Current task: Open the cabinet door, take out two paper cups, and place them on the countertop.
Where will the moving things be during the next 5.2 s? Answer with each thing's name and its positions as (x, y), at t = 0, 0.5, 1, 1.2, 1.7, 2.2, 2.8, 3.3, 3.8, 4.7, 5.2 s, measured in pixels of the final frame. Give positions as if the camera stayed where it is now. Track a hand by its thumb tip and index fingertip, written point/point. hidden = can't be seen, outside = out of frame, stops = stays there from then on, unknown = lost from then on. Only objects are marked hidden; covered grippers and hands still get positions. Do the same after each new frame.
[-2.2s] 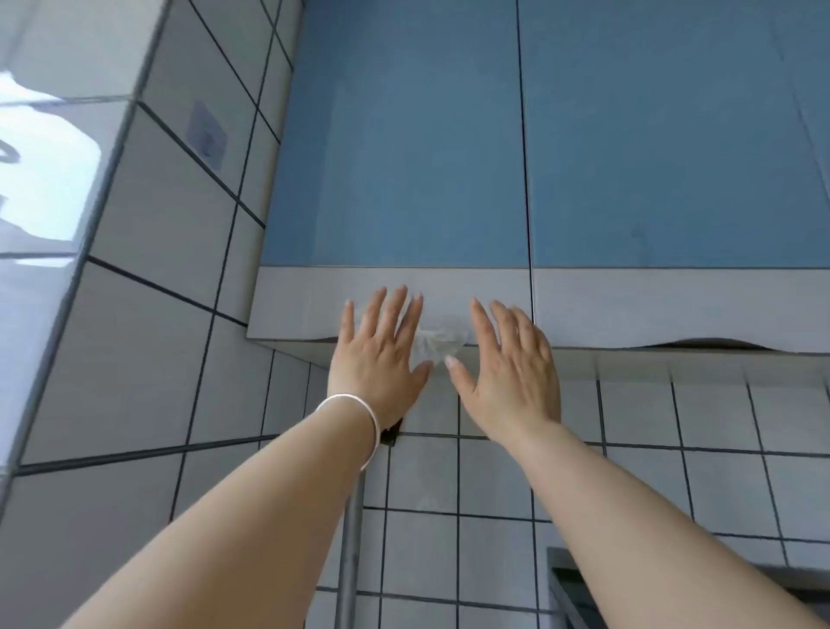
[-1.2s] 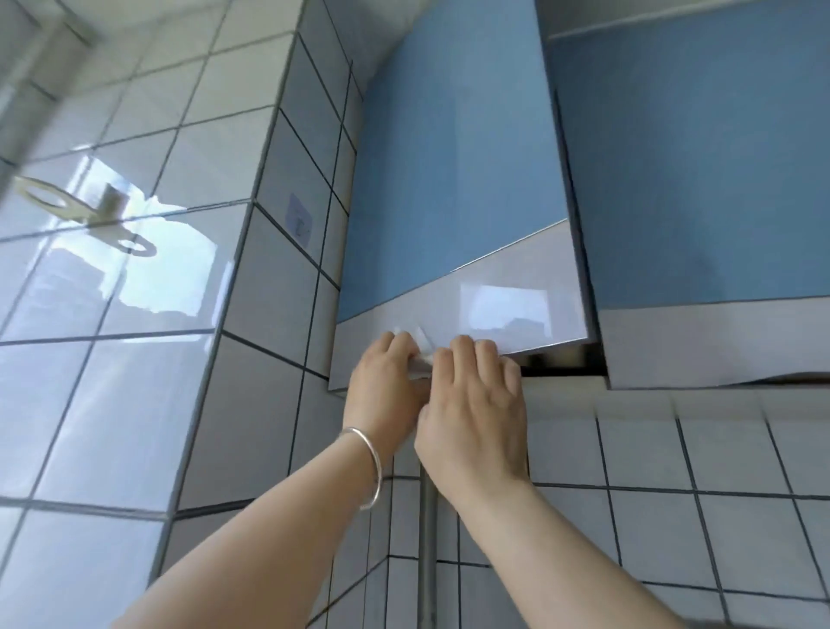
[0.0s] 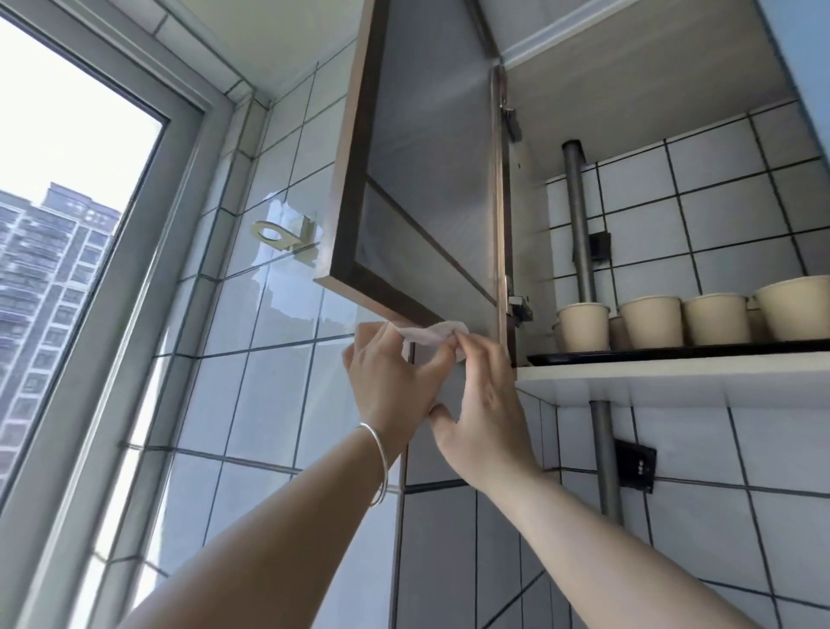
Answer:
blue cabinet door: (421, 162) (403, 195) (420, 231) stops
brown paper cup: (584, 327) (584, 327) (584, 327) (584, 327) (590, 324) (584, 289) (553, 531) hidden hidden hidden hidden
brown paper cup: (652, 323) (652, 323) (652, 323) (652, 323) (642, 319) (651, 279) (641, 525) hidden hidden hidden hidden
left hand: (453, 334)/(435, 350) (519, 386)/(462, 362) (594, 326)/(561, 308) (601, 321)/(553, 306) (616, 324)/(559, 315) (620, 269)/(559, 260) (603, 519)/(538, 468) unknown
right hand: (431, 400)/(451, 329) (511, 391)/(520, 347) (684, 336)/(690, 313) (678, 330)/(686, 315) (646, 331)/(658, 327) (614, 269)/(658, 261) (611, 495)/(622, 484) unknown

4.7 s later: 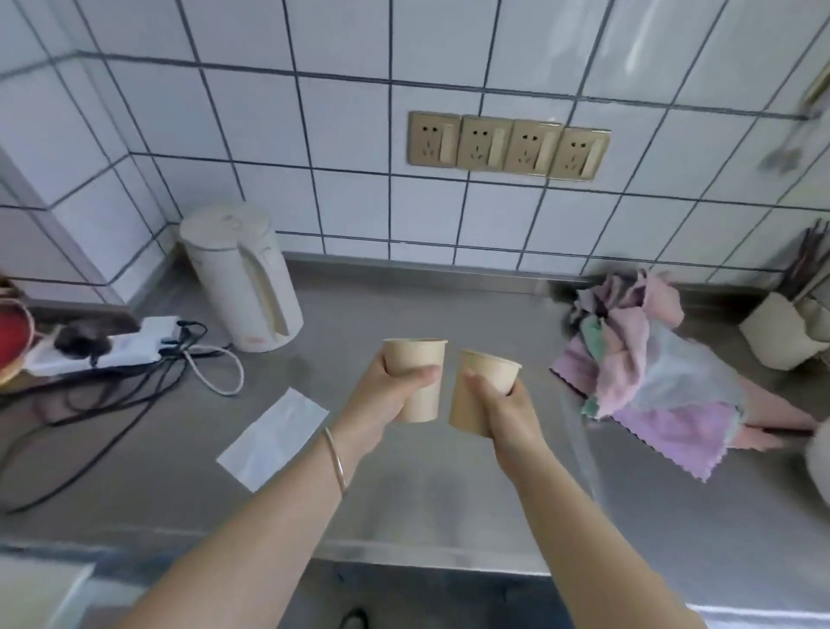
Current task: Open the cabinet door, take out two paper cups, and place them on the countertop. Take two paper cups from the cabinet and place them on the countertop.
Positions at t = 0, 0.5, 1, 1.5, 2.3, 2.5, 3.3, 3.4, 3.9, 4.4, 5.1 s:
brown paper cup: (415, 377) (366, 306) (374, 276) (371, 285) stops
brown paper cup: (482, 392) (420, 322) (413, 281) (410, 285) stops
left hand: (443, 373)/(426, 355) (385, 305)/(368, 289) (391, 284)/(368, 264) (387, 294)/(363, 273) (378, 314)/(345, 294) (399, 319)/(381, 301) outside outside unknown
right hand: (465, 373)/(470, 370) (406, 303)/(417, 313) (396, 289)/(419, 271) (395, 292)/(416, 275) (422, 319)/(439, 307) (431, 328)/(448, 318) outside outside unknown

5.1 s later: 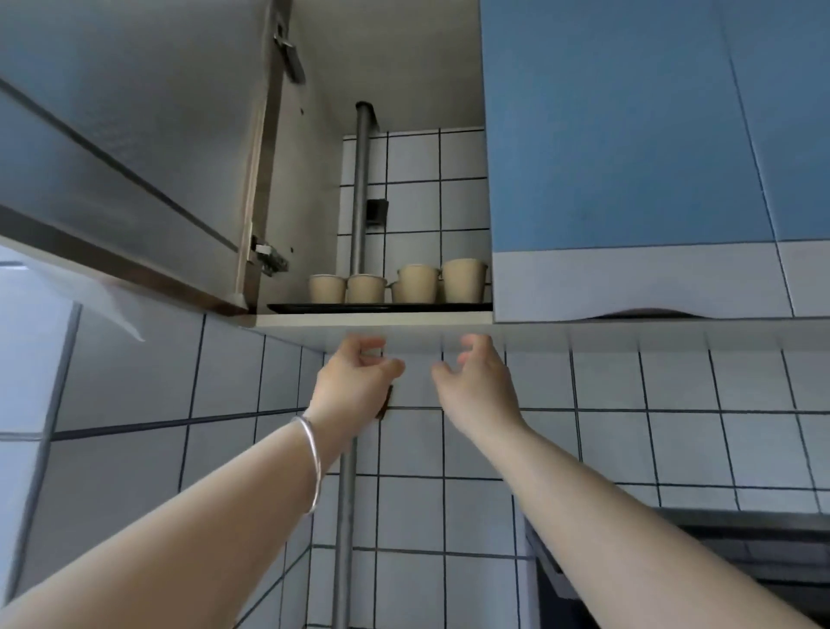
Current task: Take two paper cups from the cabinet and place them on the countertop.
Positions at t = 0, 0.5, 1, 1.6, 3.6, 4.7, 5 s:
left hand: (399, 358)/(384, 337) (403, 278)/(393, 256) (439, 276)/(397, 264) (426, 259)/(384, 244) unknown
right hand: (438, 354)/(463, 330) (444, 284)/(462, 264) (443, 283)/(481, 250) (427, 260)/(477, 235) unknown

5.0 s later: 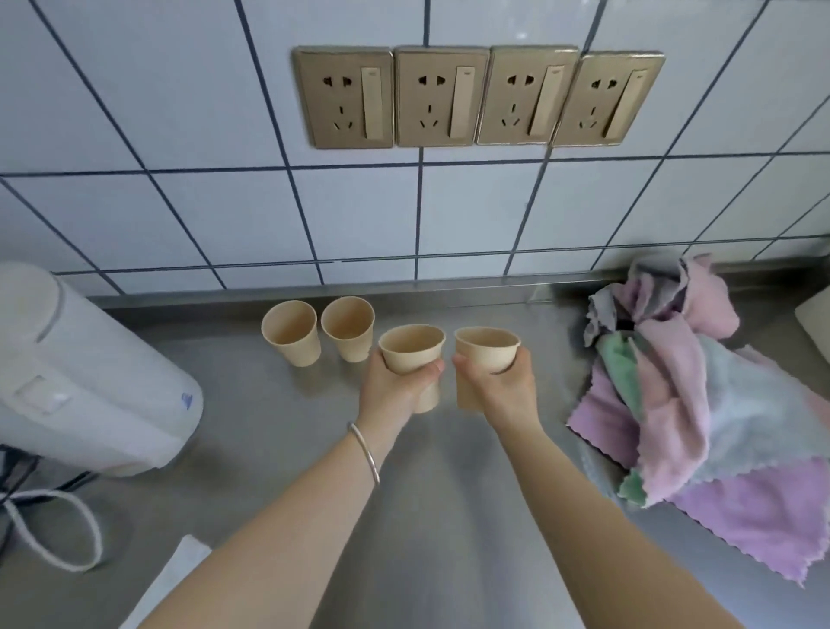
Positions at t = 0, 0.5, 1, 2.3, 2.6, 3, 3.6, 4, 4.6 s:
brown paper cup: (414, 366) (414, 316) (410, 320) hidden hidden hidden hidden hidden hidden
brown paper cup: (484, 366) (469, 314) (467, 314) hidden hidden hidden hidden hidden hidden
left hand: (448, 363)/(414, 342) (443, 332)/(401, 302) (442, 343)/(394, 316) unknown
right hand: (454, 355)/(487, 345) (445, 332)/(474, 302) (448, 346)/(475, 313) unknown

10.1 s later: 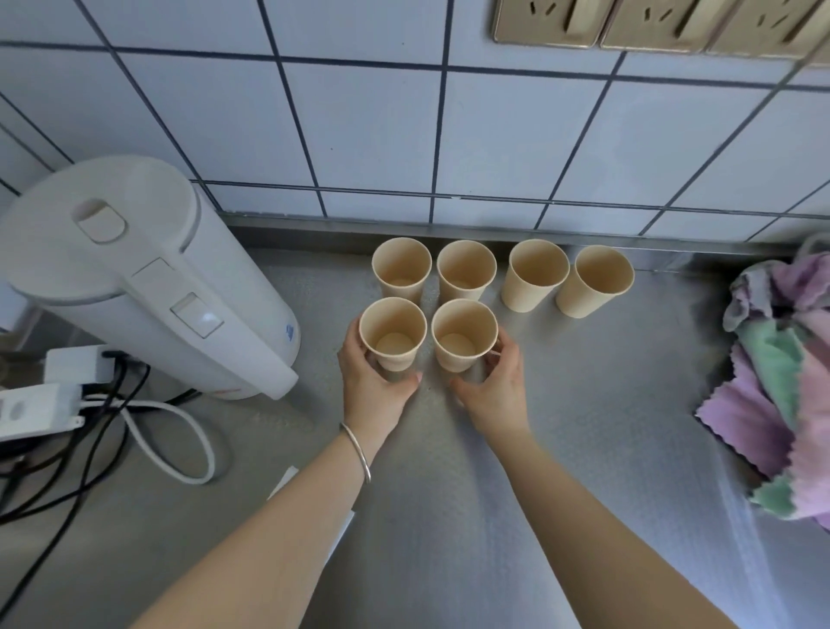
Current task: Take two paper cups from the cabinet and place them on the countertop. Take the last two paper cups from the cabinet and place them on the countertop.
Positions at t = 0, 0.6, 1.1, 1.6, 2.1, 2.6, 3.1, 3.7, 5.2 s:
brown paper cup: (393, 333) (396, 356) hidden hidden hidden hidden hidden hidden hidden
brown paper cup: (463, 335) (468, 356) hidden hidden hidden hidden hidden hidden hidden
left hand: (424, 378)/(371, 318) (531, 521)/(530, 488) outside unknown
right hand: (447, 374)/(488, 331) (596, 545)/(625, 524) outside unknown

